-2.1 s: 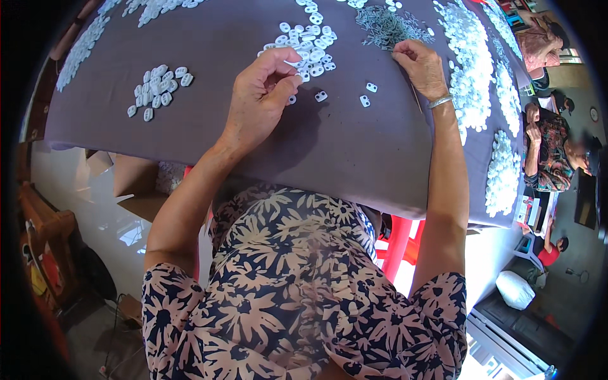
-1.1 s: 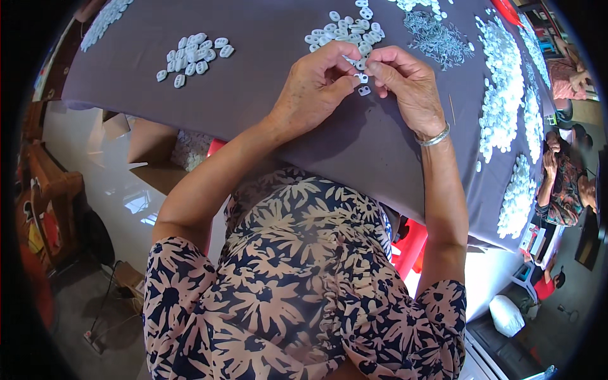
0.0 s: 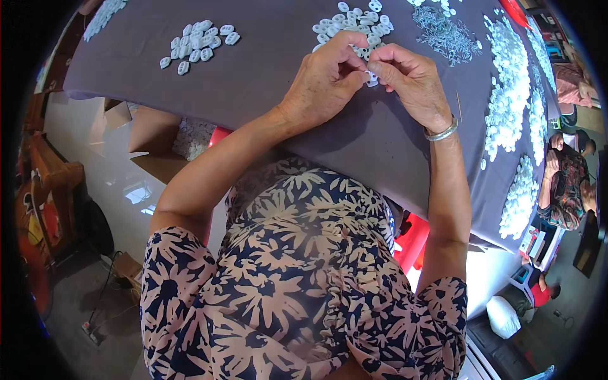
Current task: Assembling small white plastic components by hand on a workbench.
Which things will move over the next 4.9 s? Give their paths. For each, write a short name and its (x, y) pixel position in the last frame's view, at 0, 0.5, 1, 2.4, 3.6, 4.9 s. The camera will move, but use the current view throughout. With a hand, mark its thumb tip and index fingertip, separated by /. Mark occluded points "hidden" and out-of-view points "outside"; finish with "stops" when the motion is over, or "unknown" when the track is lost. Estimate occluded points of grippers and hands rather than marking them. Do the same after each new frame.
white oval plastic buckle: (371, 76) (365, 70) (362, 63) (368, 81) (367, 85) (366, 67)
left hand: (365, 76)/(365, 48) (361, 70)/(352, 48) (355, 59)/(351, 37) (358, 78)/(363, 49) (359, 82)/(365, 51) (357, 68)/(354, 42)
right hand: (373, 64)/(369, 63) (367, 60)/(367, 64) (387, 50)/(380, 52) (377, 57)/(371, 52) (375, 63)/(369, 59) (360, 80)/(363, 63)

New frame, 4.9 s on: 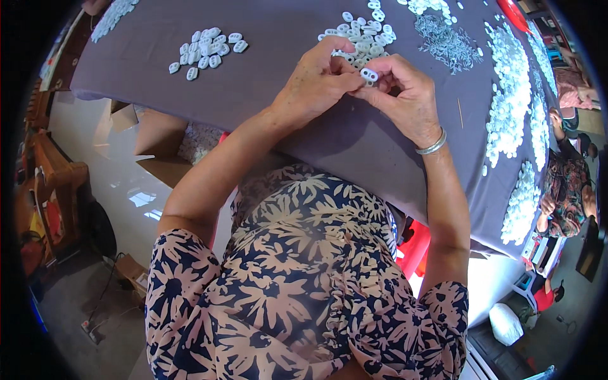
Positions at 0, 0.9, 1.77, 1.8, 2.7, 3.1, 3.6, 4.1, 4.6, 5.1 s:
white oval plastic buckle: (370, 75) (370, 92) (360, 96) (355, 88) (252, 18) stops
left hand: (360, 76)/(358, 51) (368, 86)/(369, 68) (360, 90)/(367, 75) (356, 82)/(363, 69) (305, 40)/(304, 33) (335, 44)/(331, 42) (331, 27)/(316, 54) (340, 39)/(322, 57) (371, 91)/(380, 68) (370, 91)/(377, 68)
right hand: (363, 88)/(366, 71) (361, 94)/(372, 87) (355, 100)/(372, 98) (359, 97)/(376, 95) (337, 68)/(337, 53) (412, 67)/(414, 58) (404, 85)/(405, 79) (381, 98)/(380, 90) (388, 89)/(385, 82) (383, 91)/(382, 68)

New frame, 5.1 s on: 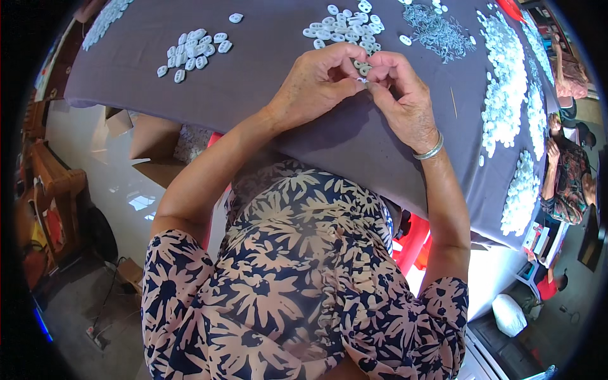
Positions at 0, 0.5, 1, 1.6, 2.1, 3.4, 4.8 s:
white two-hole plastic piece: (364, 82) (356, 84) (355, 76) (356, 76) (356, 76) (361, 71) (348, 61)
small metal wire clip: hidden hidden hidden (404, 47) (408, 55) (359, 62) hidden
left hand: (358, 84)/(365, 61) (352, 86)/(363, 62) (352, 78)/(357, 50) (353, 78)/(355, 52) (353, 78)/(357, 52) (355, 73)/(357, 46) (343, 63)/(342, 39)
right hand: (373, 84)/(370, 61) (366, 86)/(367, 61) (424, 40)/(423, 36) (409, 45)/(409, 43) (416, 51)/(417, 47) (368, 62)/(361, 57) (405, 44)/(402, 38)

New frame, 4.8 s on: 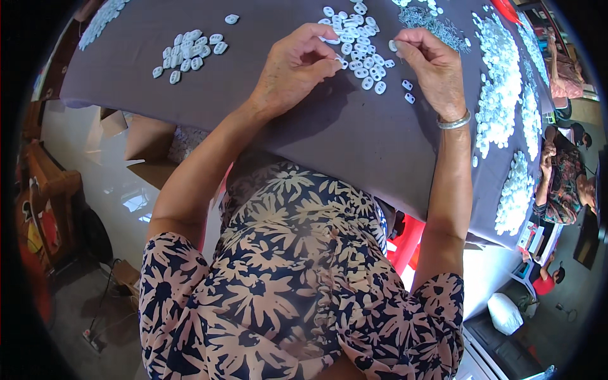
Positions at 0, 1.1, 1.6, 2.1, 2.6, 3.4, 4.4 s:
white two-hole plastic piece: (342, 63) (341, 63) (353, 78) (353, 79) (353, 80) (355, 69) (354, 89)
white oval plastic shell: (380, 87) (371, 78) (363, 64) (358, 66) (357, 70) hidden hidden
left hand: (337, 65)/(337, 41) (337, 64)/(339, 41) (348, 78)/(350, 54) (347, 78)/(349, 55) (347, 78)/(350, 55) (346, 71)/(346, 52) (348, 81)/(357, 62)
right hand: (399, 46)/(396, 40) (375, 82)/(376, 72) (366, 65)/(362, 59) (365, 63)/(356, 57) (362, 67)/(355, 61) (351, 79)/(352, 62) (342, 90)/(359, 85)

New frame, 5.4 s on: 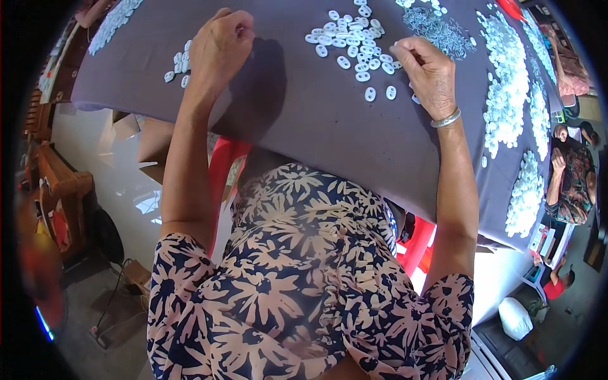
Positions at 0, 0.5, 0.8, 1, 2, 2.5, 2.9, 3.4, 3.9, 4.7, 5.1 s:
white two-hole plastic piece: (275, 52) (239, 42) stops
white two-hole plastic piece: hidden hidden hidden hidden (356, 70) (363, 68) (359, 65) (344, 66) (354, 69) (371, 79) (370, 80)
left hand: (247, 27)/(252, 19) (306, 45)/(309, 36) (324, 54)/(324, 43) (327, 48)/(325, 44) (349, 66)/(355, 49) (355, 69)/(357, 51) (352, 67)/(355, 46) (338, 65)/(340, 45) (349, 68)/(351, 49) (365, 77)/(366, 57) (365, 80)/(366, 57)
right hand: (397, 49)/(401, 50) (383, 61)/(383, 55) (361, 61)/(365, 55) (355, 63)/(360, 58) (360, 68)/(355, 63) (361, 65)/(364, 65) (367, 64)/(362, 64) (354, 66)/(349, 66) (413, 54)/(415, 54) (404, 52)/(403, 57) (378, 66)/(372, 64)

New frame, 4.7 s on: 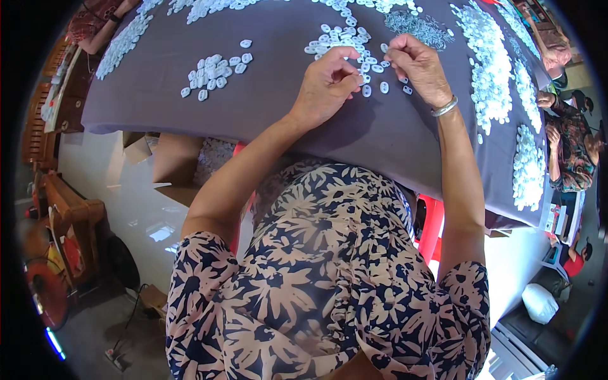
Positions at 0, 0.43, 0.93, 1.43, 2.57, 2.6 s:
white two-hole plastic piece: (365, 79) (364, 80) (364, 80) (364, 79) (351, 70) (350, 71)
left hand: (360, 78)/(358, 60) (360, 81)/(358, 61) (360, 82)/(360, 59) (360, 81)/(361, 58) (348, 73)/(341, 55) (347, 72)/(340, 55)
right hand: (389, 51)/(389, 56) (369, 67)/(364, 66) (367, 67)/(361, 68) (365, 68)/(359, 69) (380, 66)/(376, 64) (379, 69)/(377, 67)

